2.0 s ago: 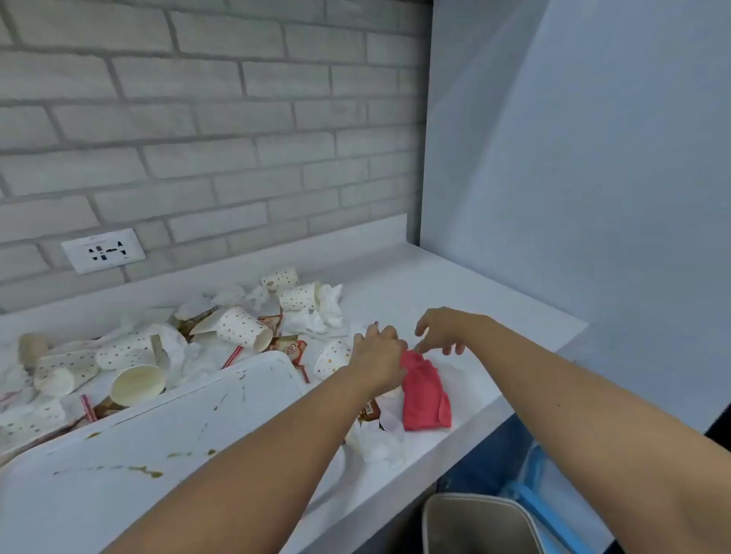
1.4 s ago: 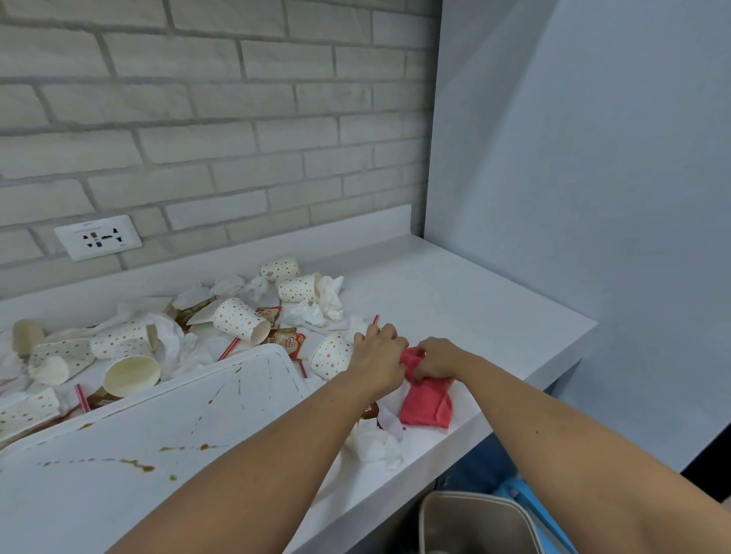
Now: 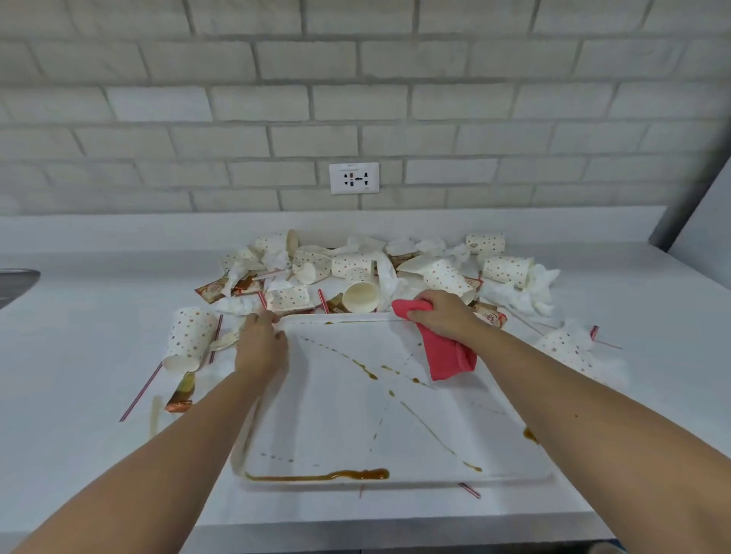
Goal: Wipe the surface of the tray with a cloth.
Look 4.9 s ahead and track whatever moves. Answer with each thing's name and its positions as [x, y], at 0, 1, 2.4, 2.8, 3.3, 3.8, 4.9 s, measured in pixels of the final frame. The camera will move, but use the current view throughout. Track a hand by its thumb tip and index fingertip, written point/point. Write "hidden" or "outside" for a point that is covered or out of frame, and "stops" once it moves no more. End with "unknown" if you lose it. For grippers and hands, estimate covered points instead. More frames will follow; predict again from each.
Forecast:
red cloth: [443, 346] [393, 353] [345, 356] [309, 354] [336, 354] [283, 362] [304, 385]
left hand: [275, 332]/[274, 319] [269, 333]/[276, 343] [263, 336]/[271, 324] [264, 337]/[273, 325] [264, 336]/[273, 335] [268, 343]/[279, 352] [264, 337]/[271, 323]
right hand: [409, 311]/[411, 310] [376, 313]/[386, 313] [325, 325]/[316, 315] [297, 333]/[284, 330] [317, 328]/[299, 328] [290, 364]/[262, 367] [298, 385]/[285, 387]

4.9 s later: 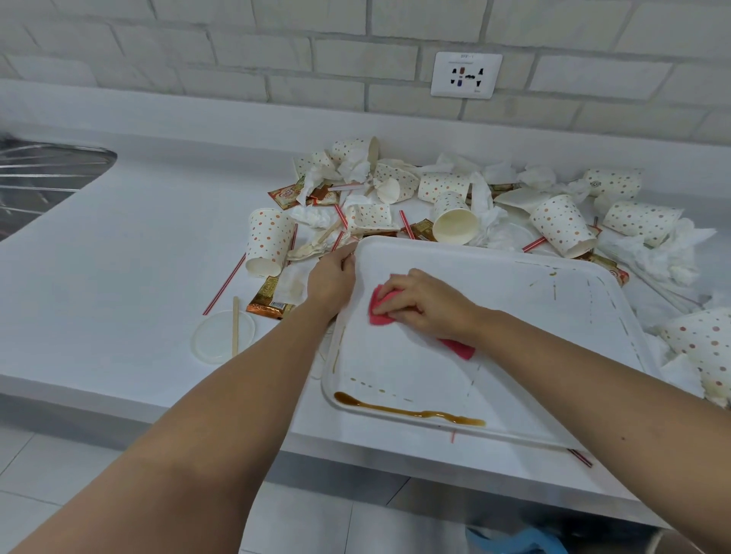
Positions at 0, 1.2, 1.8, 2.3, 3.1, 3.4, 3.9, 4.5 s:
red cloth: [394, 314] [348, 352] [387, 387] [368, 388] [429, 395] [468, 399] [388, 373] [368, 366]
right hand: [385, 312]/[370, 311] [348, 345]/[331, 341] [395, 372]/[381, 395] [358, 393]/[347, 396] [437, 394]/[405, 396] [470, 393]/[440, 406] [370, 380]/[357, 369] [366, 374]/[344, 371]

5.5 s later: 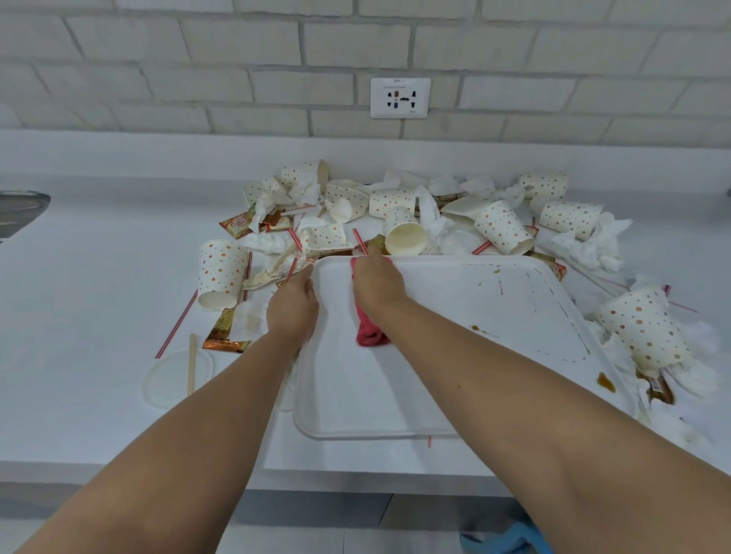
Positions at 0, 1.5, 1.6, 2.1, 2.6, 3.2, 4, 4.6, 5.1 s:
red cloth: [367, 320] [427, 305] [431, 306] [452, 299] [501, 290] [493, 283] [531, 306] [538, 310] [526, 328]
white plastic tray: [445, 340] [430, 345] [433, 343] [435, 339] [430, 338] [430, 339] [422, 338] [417, 336] [418, 332]
left hand: [305, 279]/[308, 261] [432, 269]/[419, 262] [436, 271]/[423, 263] [460, 266]/[455, 259] [511, 278]/[525, 273] [488, 268]/[509, 261] [532, 302]/[561, 304] [542, 302]/[568, 306] [522, 323]/[549, 321]
right hand: [367, 270]/[361, 262] [573, 302]/[560, 297] [575, 301]/[554, 300] [568, 300]/[553, 293] [569, 300]/[550, 290] [568, 298]/[550, 291] [555, 292]/[548, 299] [554, 293]/[548, 297] [559, 298]/[549, 296]

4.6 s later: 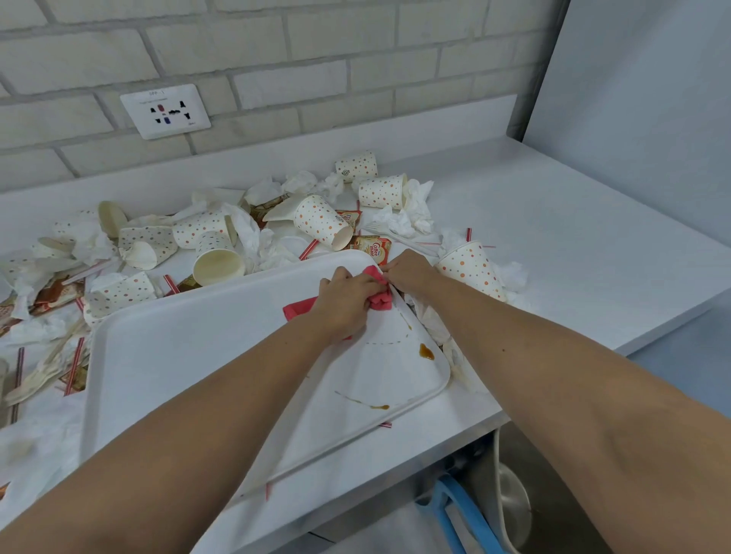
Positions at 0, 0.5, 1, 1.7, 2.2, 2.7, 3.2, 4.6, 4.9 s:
red cloth: [365, 297] [356, 320] [390, 331] [306, 338] [303, 357] [312, 353] [310, 354] [399, 367] [406, 379]
left hand: [364, 289]/[391, 282] [350, 317]/[375, 305] [382, 327]/[417, 317] [298, 338]/[330, 323] [296, 363]/[324, 346] [303, 356]/[334, 337] [303, 355]/[335, 336] [412, 370]/[431, 362] [417, 385]/[442, 377]
right hand: [381, 272]/[381, 276] [385, 276]/[381, 275] [385, 275]/[386, 275] [387, 274]/[386, 280] [387, 276]/[388, 279] [392, 291]/[381, 276] [411, 320]/[415, 322] stops

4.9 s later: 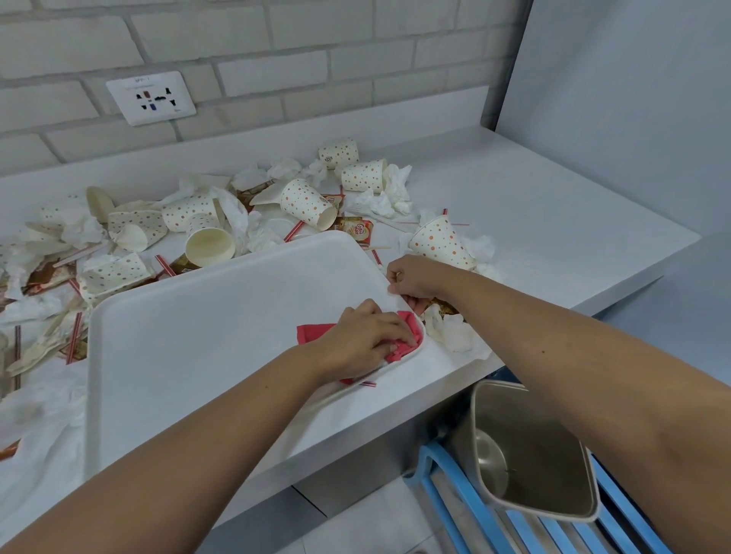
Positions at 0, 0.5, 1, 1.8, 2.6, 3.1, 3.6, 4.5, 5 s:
red cloth: [388, 339] [366, 315] [386, 336] [344, 347] [335, 348] [299, 362] [162, 407] [241, 392] [202, 410]
white plastic tray: [254, 338] [253, 338] [254, 339] [253, 339] [260, 332] [257, 330] [261, 324] hidden hidden
left hand: [398, 342]/[421, 335] [377, 288]/[386, 280] [398, 336]/[417, 332] [305, 306]/[311, 314] [88, 382]/[106, 376] [84, 375]/[104, 376] [77, 370]/[93, 377] unknown
right hand: [390, 287]/[395, 287] [390, 286]/[395, 290] [390, 286]/[394, 290] [345, 302]/[346, 292] [382, 360]/[321, 334] [342, 379]/[287, 348] [194, 444]/[170, 390] [244, 397]/[236, 385] [223, 419]/[191, 397]

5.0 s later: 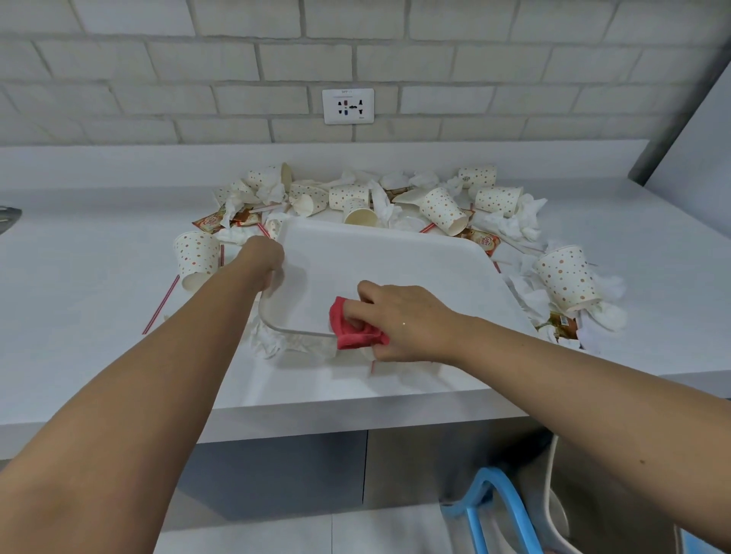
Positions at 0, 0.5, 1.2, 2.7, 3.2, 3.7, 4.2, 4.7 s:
red cloth: [358, 328] [410, 315] [351, 289] [254, 56] [338, 55] [493, 110] [522, 183] [486, 237]
white plastic tray: hidden [376, 275] [360, 228] [332, 139] [369, 141] [394, 131] [401, 130] [382, 109]
right hand: [368, 341]/[351, 317] [386, 308]/[379, 301] [348, 308]/[332, 302] [243, 80]/[233, 38] [338, 67]/[319, 13] [498, 77]/[505, 58] [520, 131]/[511, 143] [458, 195]/[458, 203]

